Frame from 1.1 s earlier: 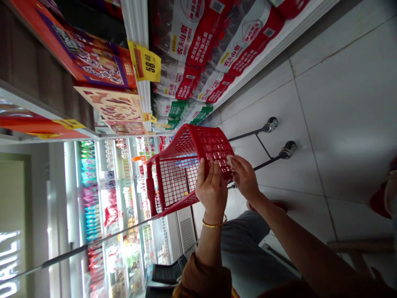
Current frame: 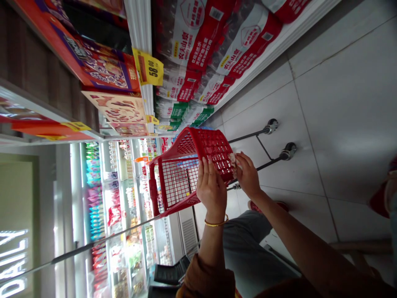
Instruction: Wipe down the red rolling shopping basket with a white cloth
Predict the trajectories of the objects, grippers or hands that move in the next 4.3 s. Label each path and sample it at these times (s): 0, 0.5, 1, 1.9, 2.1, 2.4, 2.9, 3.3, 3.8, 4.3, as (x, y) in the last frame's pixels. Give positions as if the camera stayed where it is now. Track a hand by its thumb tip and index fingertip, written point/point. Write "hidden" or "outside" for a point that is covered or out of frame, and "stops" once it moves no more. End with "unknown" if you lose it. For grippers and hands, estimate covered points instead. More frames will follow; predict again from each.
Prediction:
red rolling shopping basket: (194, 170) (193, 170) (193, 174) (193, 172) (193, 173) (193, 174) (194, 176) stops
white cloth: (233, 161) (227, 161) (220, 171) (212, 172) (214, 171) (226, 168) (217, 170) (229, 168) (217, 170) (222, 170)
left hand: (215, 174)/(212, 159) (213, 177)/(209, 162) (214, 191)/(213, 178) (211, 188)/(216, 181) (213, 189)/(219, 182) (216, 189)/(222, 184) (217, 190)/(224, 184) (216, 191)/(224, 186) (217, 192)/(224, 187) (210, 179)/(211, 162)
right hand: (239, 165)/(233, 155) (234, 165)/(228, 155) (224, 176)/(216, 165) (215, 182)/(208, 169) (219, 179)/(213, 167) (229, 173)/(223, 164) (222, 176)/(214, 166) (232, 172)/(225, 163) (221, 176)/(213, 166) (225, 173)/(218, 165)

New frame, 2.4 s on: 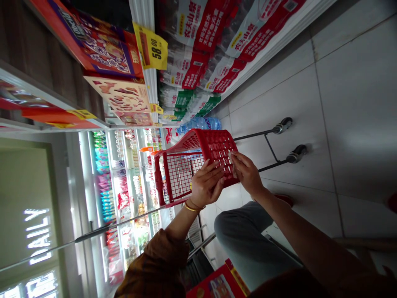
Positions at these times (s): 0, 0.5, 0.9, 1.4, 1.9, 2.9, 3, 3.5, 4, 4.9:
red rolling shopping basket: (198, 165) (200, 167) (199, 170) (199, 171) (200, 169) (201, 175) (201, 175) (201, 177) (200, 178) (198, 173)
white cloth: (232, 160) (224, 161) (235, 159) (223, 161) (228, 162) (228, 160) (228, 160) (221, 164) (236, 161) (235, 159)
left hand: (222, 181)/(228, 175) (223, 181)/(231, 175) (222, 183)/(230, 178) (223, 184)/(230, 179) (216, 170)/(218, 152) (221, 179)/(224, 160) (221, 179)/(224, 160) (220, 180)/(221, 160) (218, 182)/(223, 160) (223, 181)/(228, 159)
right hand: (236, 165)/(230, 155) (228, 168)/(220, 157) (239, 163)/(232, 154) (227, 168)/(220, 157) (232, 164)/(225, 156) (231, 164)/(223, 156) (233, 164)/(226, 155) (225, 168)/(217, 160) (239, 163)/(233, 156) (241, 159)/(235, 153)

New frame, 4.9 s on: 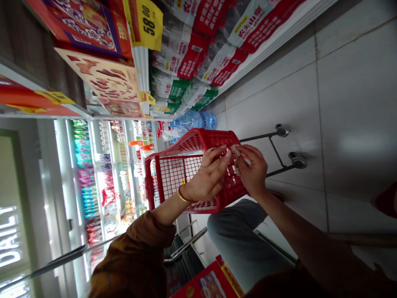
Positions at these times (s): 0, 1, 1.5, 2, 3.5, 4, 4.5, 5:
red rolling shopping basket: (195, 170) (187, 193) (190, 181) (190, 185) (189, 186) (188, 188) (188, 187) (189, 181)
white cloth: (235, 155) (247, 186) (244, 172) (251, 173) (242, 169) (248, 169) (230, 150) (238, 159)
left hand: (222, 179)/(232, 154) (241, 215)/(240, 188) (245, 217)/(247, 186) (249, 215)/(252, 185) (245, 209)/(248, 181) (238, 207)/(243, 177) (236, 190)/(238, 164) (239, 190)/(244, 165)
right hand: (241, 155)/(235, 148) (241, 181)/(234, 165) (242, 179)/(239, 164) (251, 179)/(248, 160) (241, 177)/(237, 162) (250, 172)/(245, 157) (233, 155)/(226, 136) (239, 159)/(232, 142)

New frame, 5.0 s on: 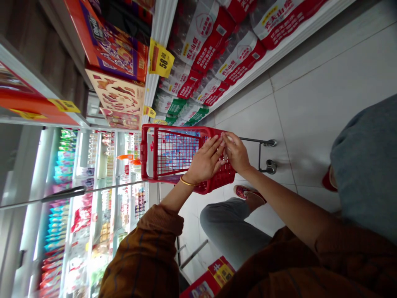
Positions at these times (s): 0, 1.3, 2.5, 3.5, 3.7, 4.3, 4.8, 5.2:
red rolling shopping basket: (190, 157) (190, 163) (181, 172) (178, 179) (177, 180) (178, 181) (178, 184) (180, 186)
white cloth: (224, 144) (235, 150) (227, 153) (212, 164) (214, 161) (206, 170) (208, 178) (207, 177)
left hand: (225, 162)/(228, 144) (228, 173)/(231, 153) (234, 168)/(223, 148) (217, 173)/(208, 163) (218, 174)/(209, 163) (224, 176)/(213, 164) (227, 188)/(215, 175) (229, 192)/(218, 180)
right hand: (224, 143)/(220, 133) (237, 148)/(231, 139) (221, 152)/(214, 146) (212, 165)/(206, 159) (215, 162)/(210, 156) (208, 171)/(202, 167) (208, 179)/(204, 177) (206, 180)/(203, 177)

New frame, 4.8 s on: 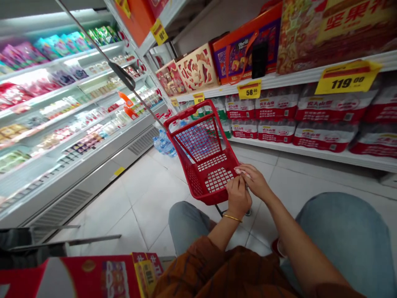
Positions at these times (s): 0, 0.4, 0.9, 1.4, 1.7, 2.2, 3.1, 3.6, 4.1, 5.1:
red rolling shopping basket: (207, 159) (206, 161) (205, 164) (204, 163) (203, 160) (201, 160) (202, 158) (209, 154) (217, 151) (220, 151)
white cloth: (239, 171) (238, 171) (233, 163) (230, 168) (228, 170) (224, 163) (221, 169) (216, 178) (204, 188) (206, 192)
left hand: (245, 188)/(243, 174) (244, 191)/(244, 178) (241, 194)/(243, 181) (233, 197)/(238, 185) (230, 198)/(235, 188) (225, 200)/(230, 191) (210, 201)/(216, 199) (207, 199)/(211, 198) (205, 203)/(210, 197) (206, 201)/(212, 195)
right hand: (240, 172)/(235, 169) (238, 171)/(232, 168) (232, 164)/(227, 163) (230, 169)/(225, 166) (230, 172)/(224, 168) (224, 165)/(220, 163) (221, 171)/(217, 168) (217, 180)/(212, 174) (206, 202)/(197, 193) (212, 199)/(202, 195)

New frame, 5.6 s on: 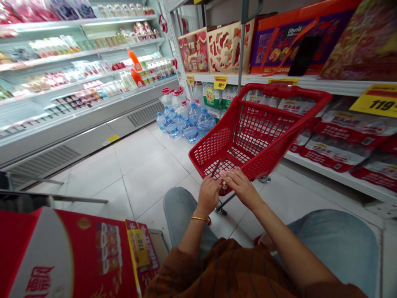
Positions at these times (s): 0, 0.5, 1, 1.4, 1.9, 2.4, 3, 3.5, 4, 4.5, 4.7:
white cloth: (224, 178) (238, 168) (234, 173) (244, 164) (233, 167) (235, 160) (231, 157) (224, 160) (228, 158) (238, 151) (237, 150)
left hand: (220, 186)/(224, 182) (223, 186)/(228, 175) (228, 187)/(232, 176) (228, 185)/(231, 175) (225, 183)/(229, 174) (221, 178)/(225, 169) (215, 173)/(220, 166) (215, 172)/(219, 165) (214, 172)/(218, 164) (215, 171)/(220, 163) (220, 171)/(228, 164)
right hand: (230, 183)/(220, 176) (241, 171)/(233, 164) (236, 177)/(229, 171) (246, 167)/(239, 160) (238, 173)/(230, 167) (239, 165)/(231, 160) (238, 163)/(229, 156) (229, 166)/(221, 159) (234, 163)/(225, 156) (243, 157)/(235, 150) (239, 160)/(235, 151)

